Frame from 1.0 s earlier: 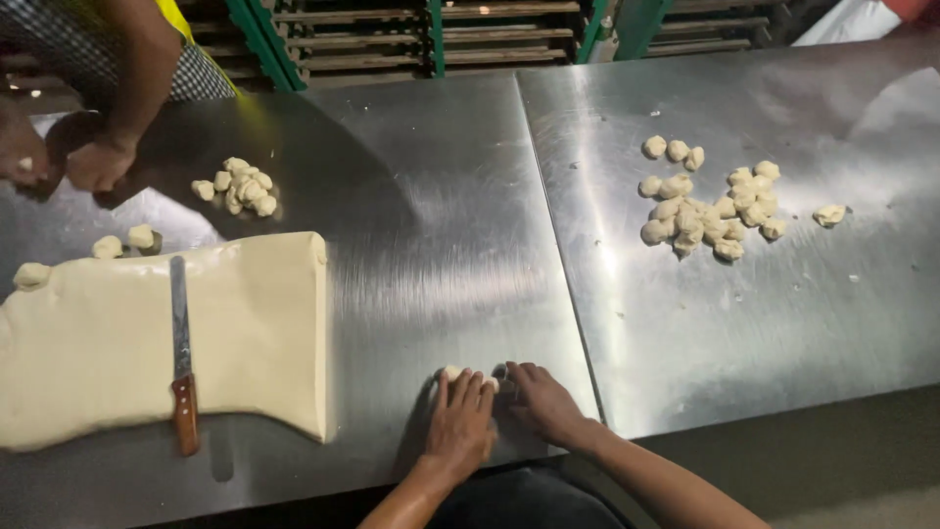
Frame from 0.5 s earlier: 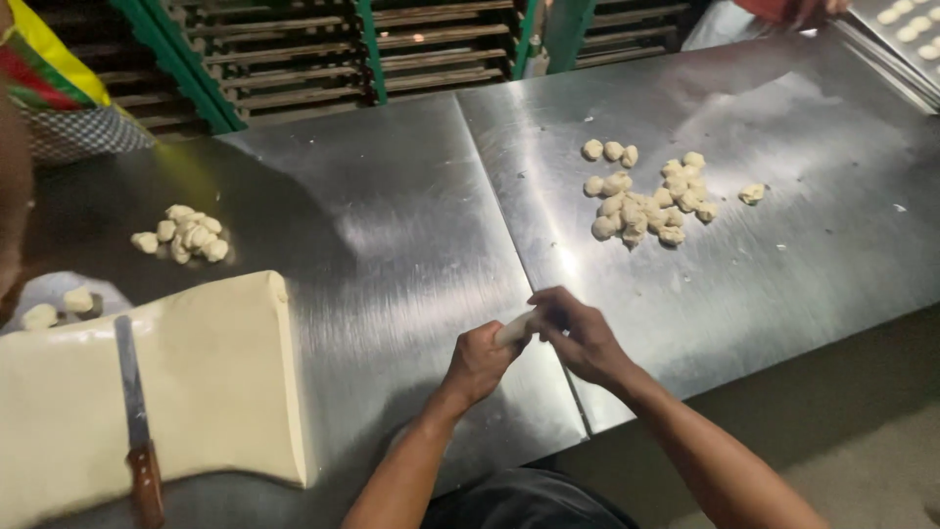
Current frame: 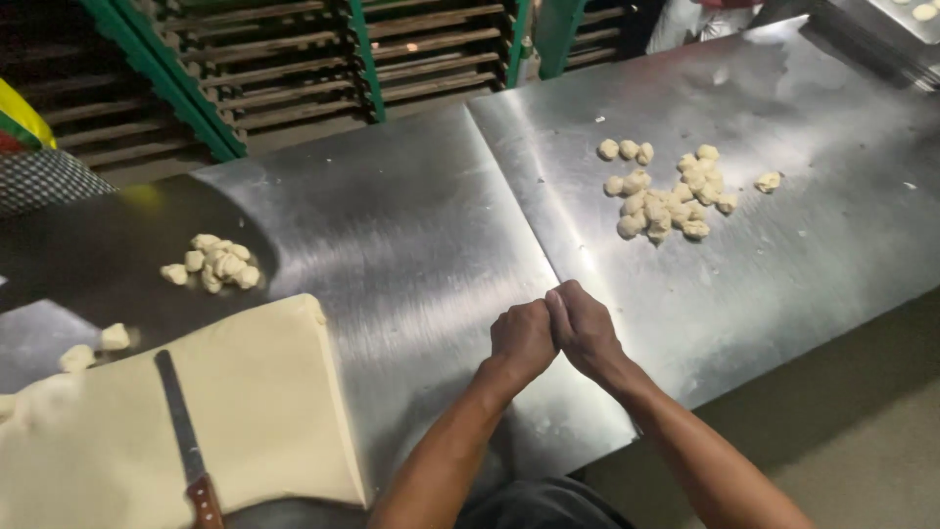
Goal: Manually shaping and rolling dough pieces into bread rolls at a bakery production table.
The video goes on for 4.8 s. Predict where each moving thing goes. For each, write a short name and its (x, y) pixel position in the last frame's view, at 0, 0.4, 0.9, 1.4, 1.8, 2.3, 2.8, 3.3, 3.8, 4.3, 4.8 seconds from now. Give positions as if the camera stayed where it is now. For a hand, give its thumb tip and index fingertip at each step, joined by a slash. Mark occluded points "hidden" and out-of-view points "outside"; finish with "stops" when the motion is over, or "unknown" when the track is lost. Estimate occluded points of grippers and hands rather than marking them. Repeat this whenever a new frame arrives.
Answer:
small rolled strip of dough: hidden hidden hidden (623, 284) (557, 346) (479, 420) (559, 312) hidden hidden hidden hidden
bunch of small dough pieces: (661, 213) (661, 213) (661, 213) (661, 213) (661, 213) (661, 213) (661, 213) (687, 207) (624, 241) (462, 322) (73, 285)
left hand: (556, 321)/(551, 325) (535, 316)/(531, 319) (516, 329)/(509, 317) (629, 299)/(614, 300) (630, 294)/(629, 293) (482, 406)/(478, 422) (566, 297)/(557, 303) (669, 176)/(660, 185) (612, 226)/(616, 224) (432, 319)/(439, 307) (11, 365)/(29, 374)
right hand: (557, 290)/(553, 296) (538, 283)/(539, 298) (590, 333)/(583, 328) (638, 277)/(635, 264) (641, 259)/(644, 277) (705, 247)/(697, 239) (724, 226)/(715, 217) (715, 200)/(707, 190) (652, 226)/(637, 217) (476, 303)/(464, 286) (158, 263)/(174, 245)

